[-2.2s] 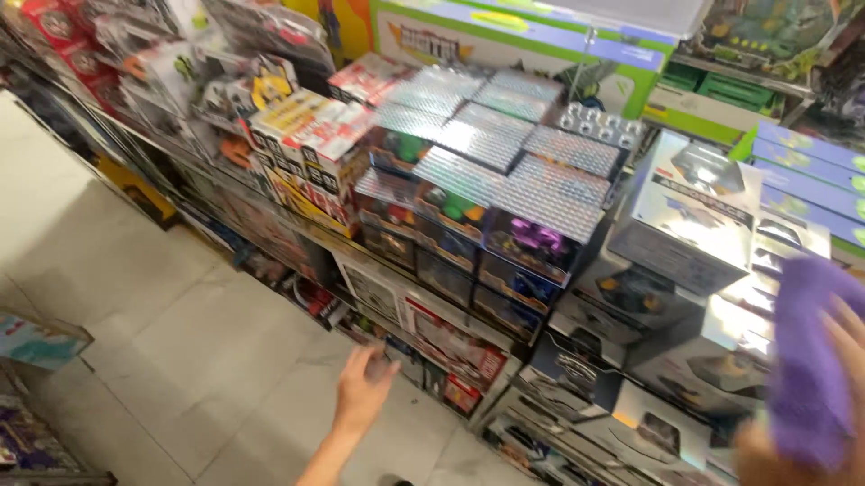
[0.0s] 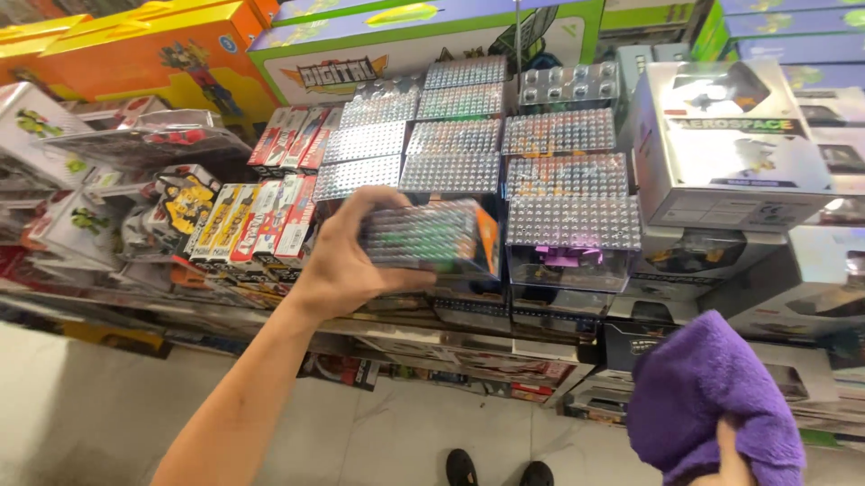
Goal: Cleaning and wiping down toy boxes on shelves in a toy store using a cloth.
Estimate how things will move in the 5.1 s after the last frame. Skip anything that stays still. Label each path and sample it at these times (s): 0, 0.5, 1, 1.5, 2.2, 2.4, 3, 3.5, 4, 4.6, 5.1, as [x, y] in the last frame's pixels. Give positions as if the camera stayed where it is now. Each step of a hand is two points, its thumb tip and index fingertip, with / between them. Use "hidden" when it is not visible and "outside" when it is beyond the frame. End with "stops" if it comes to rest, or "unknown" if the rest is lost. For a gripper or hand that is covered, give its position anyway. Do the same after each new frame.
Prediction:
purple cloth: hidden [405, 421] outside outside outside outside outside outside outside [526, 390] [515, 385]
clear studded case with green toy: [430, 243] [357, 420] [301, 421] [350, 476] [383, 271] [423, 254] [437, 241] [444, 249] stops
red and white Mecha robot car box: [520, 367] [520, 367] [520, 367] [520, 367] [520, 367] [520, 367] [520, 367] [520, 367] [501, 368] [490, 363] [485, 365]
left hand: [431, 286]/[412, 214] [356, 427]/[368, 385] [295, 425]/[315, 404] outside/[335, 435] [381, 305]/[344, 236] [418, 283]/[382, 209] [431, 265]/[389, 208] [432, 401]/[418, 377] [455, 379]/[442, 347] [453, 379]/[438, 340] [447, 386]/[435, 352]

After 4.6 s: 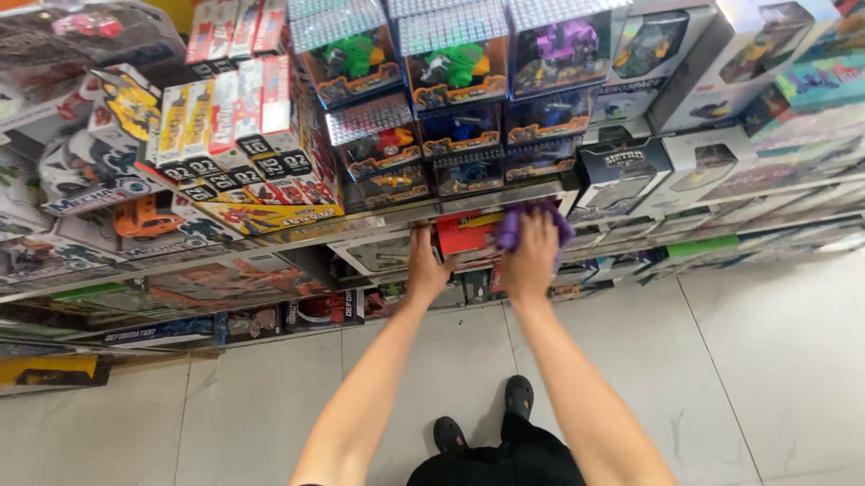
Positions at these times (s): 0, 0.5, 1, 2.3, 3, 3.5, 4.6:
purple cloth: [532, 227] [522, 225] [504, 239] [604, 372] [561, 382] [402, 265] [439, 327]
left hand: [458, 255]/[436, 222] [455, 260]/[436, 232] [455, 274]/[422, 225] [449, 244]/[438, 230] [348, 243]/[340, 239] [355, 283]/[337, 266] [345, 256]/[344, 246]
right hand: [517, 242]/[524, 212] [500, 233]/[504, 215] [489, 258]/[489, 222] [608, 369]/[611, 358] [562, 379]/[564, 365] [392, 290]/[386, 254] [448, 343]/[432, 311]

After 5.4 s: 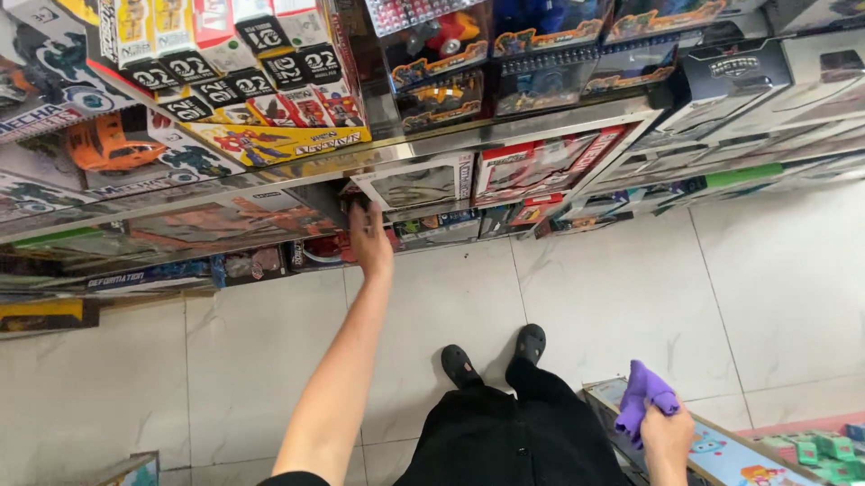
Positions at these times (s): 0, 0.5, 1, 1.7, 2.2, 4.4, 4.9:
purple cloth: [643, 397] hidden hidden [526, 321] [446, 275] [503, 275] [502, 293]
blue box with green and orange robots: [435, 229] [435, 229] [443, 263] [444, 298] [468, 370] hidden [370, 322]
left hand: [375, 205]/[366, 203] [416, 230]/[416, 231] [430, 296]/[426, 291] [428, 370]/[427, 365] [453, 441]/[428, 423] unknown

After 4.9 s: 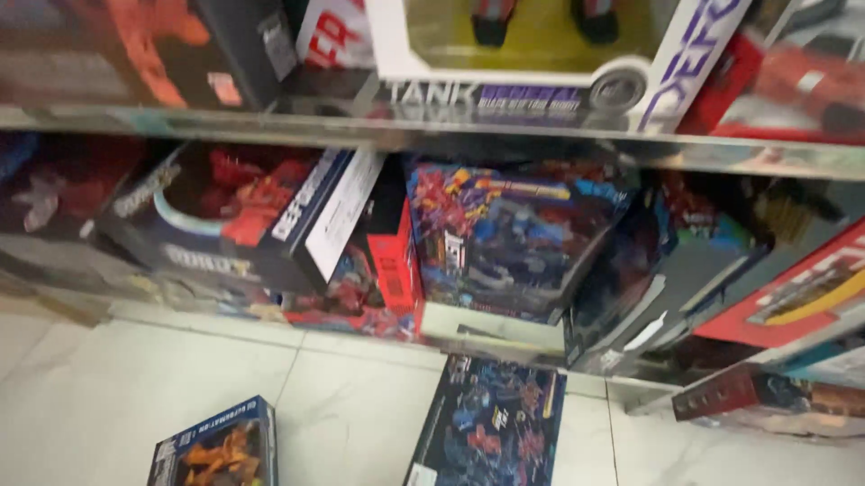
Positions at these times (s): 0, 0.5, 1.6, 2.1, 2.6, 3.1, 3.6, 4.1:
purple cloth: outside outside [432, 454] outside outside outside outside outside
dark blue Justice robot box: [489, 429] [503, 458] [482, 471] [483, 465] outside outside outside outside

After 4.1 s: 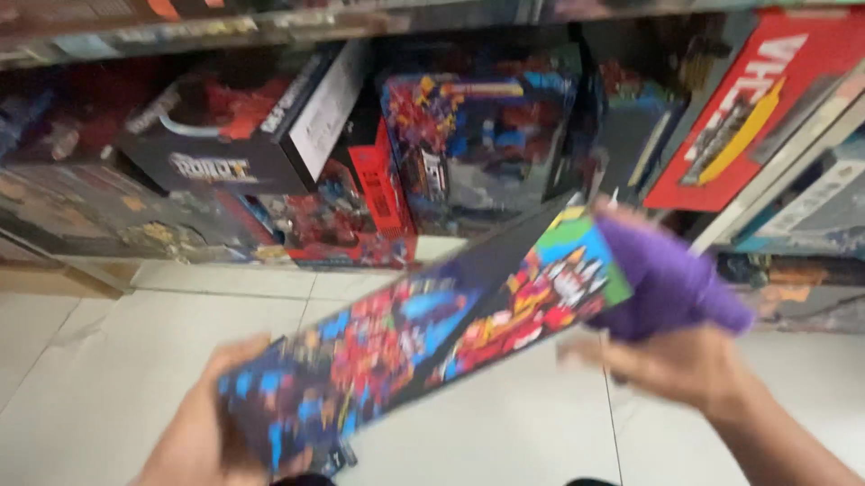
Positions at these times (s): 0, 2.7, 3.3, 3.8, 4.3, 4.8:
purple cloth: [662, 281] [277, 458] [664, 270] [715, 240] [643, 174] [642, 215]
blue box with green and orange robots: hidden hidden [425, 292] [459, 275] [435, 224] [484, 114]
dark blue Justice robot box: [426, 331] [486, 216] stops
right hand: [553, 364]/[585, 222] [302, 472]/[254, 458] [638, 282]/[633, 215] [680, 223]/[683, 198] [615, 163]/[628, 130] [621, 201]/[626, 178]

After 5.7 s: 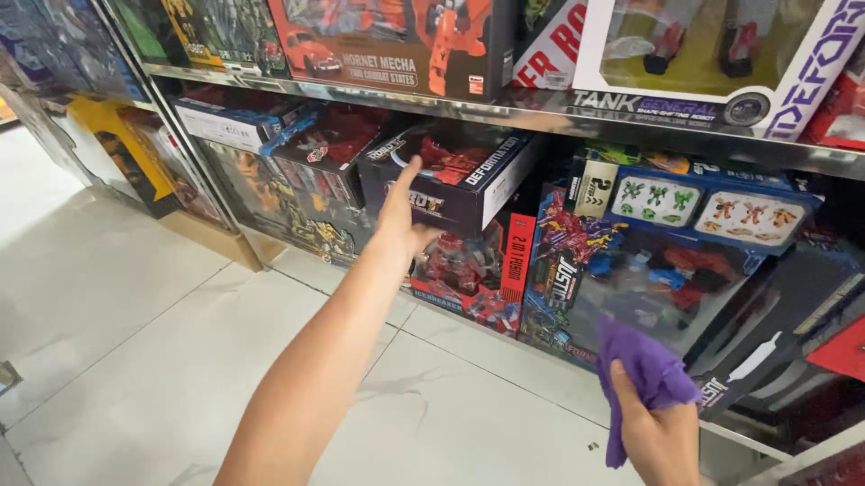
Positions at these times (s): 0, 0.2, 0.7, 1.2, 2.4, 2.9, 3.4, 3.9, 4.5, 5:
purple cloth: [642, 375] [635, 370] [407, 283] [331, 242] [481, 295] [515, 283] [535, 277] [543, 282] [518, 290] [437, 287]
dark Robot Deformation box with red robot: [453, 173] [446, 177] [385, 273] [355, 352] hidden [407, 237] [383, 219] [457, 169] [465, 176] [465, 176]
black and blue window box with red robot: [328, 149] [328, 149] [328, 149] [328, 149] [328, 149] [328, 149] [328, 149] [328, 149] [339, 150] [294, 180]
left hand: [411, 162]/[428, 175] [420, 175]/[426, 184] [324, 360]/[324, 336] [270, 450]/[258, 387] unknown
right hand: [620, 364]/[623, 347] [607, 360]/[610, 337] [436, 329]/[384, 270] [331, 301]/[299, 248] [475, 270]/[475, 271] [523, 253]/[518, 256] [544, 249]/[538, 253] [547, 251]/[542, 256] [521, 258]/[517, 260] [429, 275]/[429, 266]

